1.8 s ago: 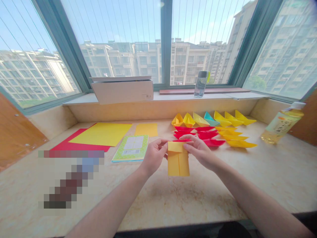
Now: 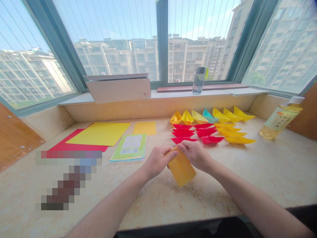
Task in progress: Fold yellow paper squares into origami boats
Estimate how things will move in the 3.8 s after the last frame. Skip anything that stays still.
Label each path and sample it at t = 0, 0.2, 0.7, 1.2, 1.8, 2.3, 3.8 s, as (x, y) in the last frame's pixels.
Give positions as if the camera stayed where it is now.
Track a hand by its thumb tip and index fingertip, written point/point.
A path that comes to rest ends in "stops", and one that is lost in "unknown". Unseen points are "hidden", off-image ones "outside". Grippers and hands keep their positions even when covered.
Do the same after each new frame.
folded yellow origami paper: (181, 167) (181, 166) (182, 164) (182, 168) (176, 147) (180, 153) (179, 153)
left hand: (179, 153)/(175, 161) (176, 150)/(176, 156) (179, 155)/(176, 159) (180, 157)/(176, 161) (171, 143)/(169, 142) (181, 155)/(182, 155) (174, 145)/(172, 142)
right hand: (178, 146)/(185, 155) (177, 146)/(181, 154) (177, 147)/(177, 152) (178, 146)/(180, 154) (179, 145)/(180, 146) (178, 146)/(178, 140) (180, 148)/(174, 144)

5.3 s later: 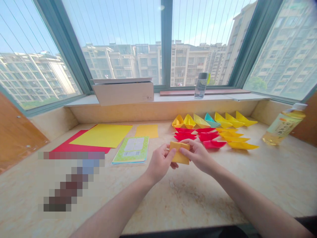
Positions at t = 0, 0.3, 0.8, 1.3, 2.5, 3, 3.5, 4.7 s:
folded yellow origami paper: (180, 153) (180, 153) (182, 156) (184, 164) (176, 151) (177, 150) (178, 153) (178, 160)
left hand: (177, 149)/(176, 150) (176, 147)/(176, 150) (178, 149)/(179, 152) (183, 158)/(182, 162) (173, 145)/(173, 147) (175, 145)/(174, 147) (176, 149)/(174, 150) (177, 149)/(178, 155)
right hand: (180, 149)/(178, 146) (180, 147)/(178, 150) (182, 146)/(183, 156) (180, 151)/(179, 154) (183, 146)/(179, 139) (187, 145)/(180, 142) (184, 143)/(178, 141) (182, 147)/(181, 155)

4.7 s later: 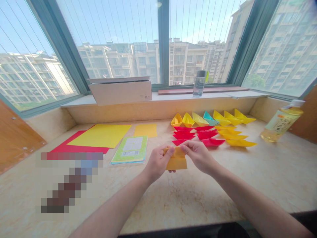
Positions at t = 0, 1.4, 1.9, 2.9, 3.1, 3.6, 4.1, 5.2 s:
folded yellow origami paper: (176, 159) (171, 152) (177, 148) (176, 154) (172, 152) (175, 149) (175, 150) (175, 152)
left hand: (175, 148)/(177, 154) (170, 142)/(171, 146) (174, 147)/(175, 147) (178, 156)/(177, 152) (173, 149)/(173, 148) (176, 149)/(174, 146) (170, 145)/(174, 151) (174, 147)/(173, 154)
right hand: (181, 146)/(180, 154) (179, 149)/(173, 149) (180, 147)/(180, 146) (178, 154)/(177, 154) (176, 153)/(175, 156) (181, 146)/(179, 145) (184, 150)/(179, 148) (178, 149)/(178, 153)

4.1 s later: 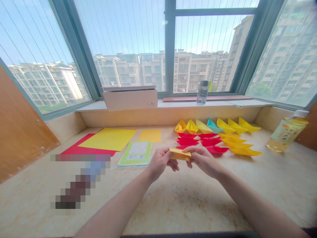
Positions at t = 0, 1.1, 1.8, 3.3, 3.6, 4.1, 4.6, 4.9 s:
folded yellow origami paper: (180, 155) (180, 156) (179, 158) (175, 155) (177, 156) (177, 157) (177, 155) (173, 153)
left hand: (175, 149)/(178, 155) (178, 152)/(177, 158) (175, 150)/(177, 164) (177, 153)/(174, 173) (180, 157)/(175, 176) (173, 149)/(173, 167) (181, 157)/(183, 159) (181, 155)/(178, 156)
right hand: (188, 155)/(183, 153) (182, 153)/(182, 157) (183, 153)/(182, 161) (179, 161)/(181, 171) (182, 156)/(183, 172) (182, 154)/(182, 171) (183, 152)/(182, 170) (180, 154)/(180, 166)

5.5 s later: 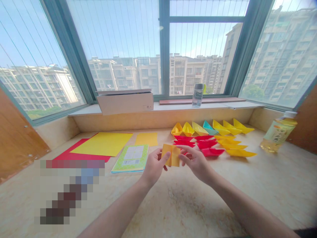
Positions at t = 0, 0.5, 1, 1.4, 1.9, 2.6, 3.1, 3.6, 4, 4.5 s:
folded yellow origami paper: (171, 155) (172, 158) (170, 159) (170, 154) (170, 159) (170, 149) (170, 149) (169, 153) (167, 158) (174, 160)
left hand: (171, 152)/(171, 152) (171, 153)/(170, 153) (164, 147)/(160, 143) (172, 155)/(163, 141) (157, 143)/(160, 155) (166, 148)/(158, 138) (170, 150)/(167, 147) (168, 150)/(169, 152) (166, 149)/(167, 158) (173, 155)/(175, 160)
right hand: (179, 155)/(176, 148) (178, 158)/(175, 151) (176, 162)/(173, 161) (178, 158)/(174, 153) (177, 162)/(173, 160) (178, 158)/(174, 150) (178, 161)/(173, 148) (176, 167)/(171, 153) (177, 169)/(169, 159) (182, 155)/(179, 156)

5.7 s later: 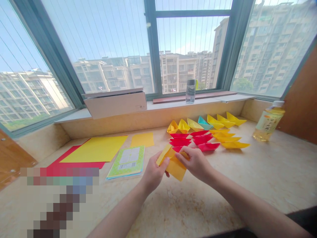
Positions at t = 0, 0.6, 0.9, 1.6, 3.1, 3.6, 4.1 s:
folded yellow origami paper: (172, 163) (172, 164) (170, 160) (162, 153) (169, 158) (170, 160) (173, 157)
left hand: (172, 158)/(173, 156) (172, 158)/(171, 163) (169, 153)/(168, 159) (158, 149)/(160, 151) (166, 152)/(168, 149) (168, 154)/(170, 155) (150, 144)/(147, 136)
right hand: (177, 154)/(183, 160) (177, 154)/(182, 162) (179, 147)/(175, 154) (167, 166)/(169, 160) (178, 150)/(178, 146) (175, 154)/(171, 155) (177, 150)/(178, 156)

